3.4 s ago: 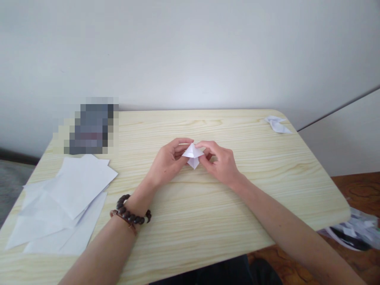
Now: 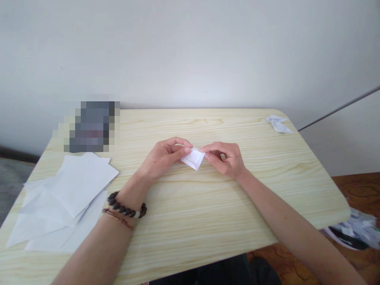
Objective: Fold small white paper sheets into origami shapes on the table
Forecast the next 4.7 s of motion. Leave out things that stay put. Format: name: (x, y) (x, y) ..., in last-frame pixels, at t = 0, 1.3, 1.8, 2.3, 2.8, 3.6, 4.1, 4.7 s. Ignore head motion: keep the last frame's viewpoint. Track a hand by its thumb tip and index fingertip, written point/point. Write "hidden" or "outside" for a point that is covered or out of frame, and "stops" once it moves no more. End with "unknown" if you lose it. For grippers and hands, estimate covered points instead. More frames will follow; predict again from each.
small folded white origami paper: (194, 158) (194, 156) (194, 156) (193, 156) (193, 155) (193, 154) (193, 153) (196, 149)
left hand: (193, 151)/(192, 149) (193, 149)/(192, 148) (194, 150)/(193, 149) (195, 150)/(190, 149) (195, 150)/(192, 149) (194, 148)/(192, 148) (193, 146)/(191, 146) (196, 149)/(192, 138)
right hand: (207, 155)/(200, 154) (205, 153)/(198, 151) (206, 152)/(199, 152) (205, 155)/(201, 153) (201, 153)/(200, 154) (202, 152)/(201, 151) (201, 149)/(202, 150) (206, 147)/(207, 145)

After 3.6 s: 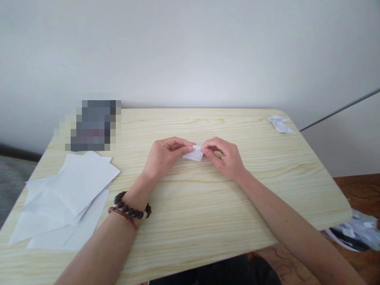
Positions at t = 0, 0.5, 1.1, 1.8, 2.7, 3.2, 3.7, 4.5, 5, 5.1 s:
left hand: (195, 147)/(193, 148) (195, 145)/(193, 145) (197, 148)/(193, 138) (201, 163)/(201, 156) (198, 161)/(195, 157) (195, 161)/(197, 155) (195, 160)/(197, 155) (198, 162)/(198, 157) (192, 153)/(192, 154) (192, 152)/(191, 153)
right hand: (204, 151)/(202, 151) (202, 149)/(203, 149) (208, 146)/(209, 145) (202, 149)/(202, 151) (201, 153)/(199, 152) (203, 156)/(198, 153) (207, 156)/(199, 152) (203, 157)/(199, 156) (201, 150)/(203, 155) (200, 149)/(205, 155)

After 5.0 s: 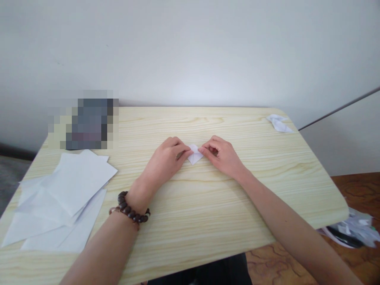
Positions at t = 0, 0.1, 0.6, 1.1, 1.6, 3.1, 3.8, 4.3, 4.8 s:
left hand: (191, 152)/(190, 153) (190, 151)/(189, 152) (188, 149)/(187, 151) (187, 150)/(186, 149) (188, 151)/(192, 146) (189, 151)/(191, 150) (189, 157)/(192, 152) (189, 153)/(190, 143) (190, 154)/(188, 155)
right hand: (199, 149)/(202, 155) (199, 149)/(203, 154) (198, 146)/(204, 151) (195, 147)/(203, 152) (201, 150)/(203, 148) (199, 152)/(199, 156) (205, 158)/(195, 160) (193, 157)/(194, 147) (197, 156)/(195, 155)

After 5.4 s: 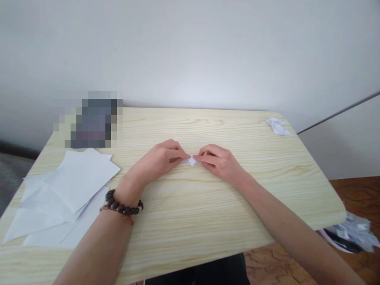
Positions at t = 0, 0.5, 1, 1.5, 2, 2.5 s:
left hand: (185, 158)/(191, 160) (182, 159)/(189, 161) (191, 159)/(186, 155) (194, 157)/(195, 155) stops
right hand: (201, 161)/(193, 161) (202, 162)/(194, 160) (195, 161)/(198, 155) (200, 158)/(201, 158) (199, 154)/(199, 153) (202, 152)/(200, 156)

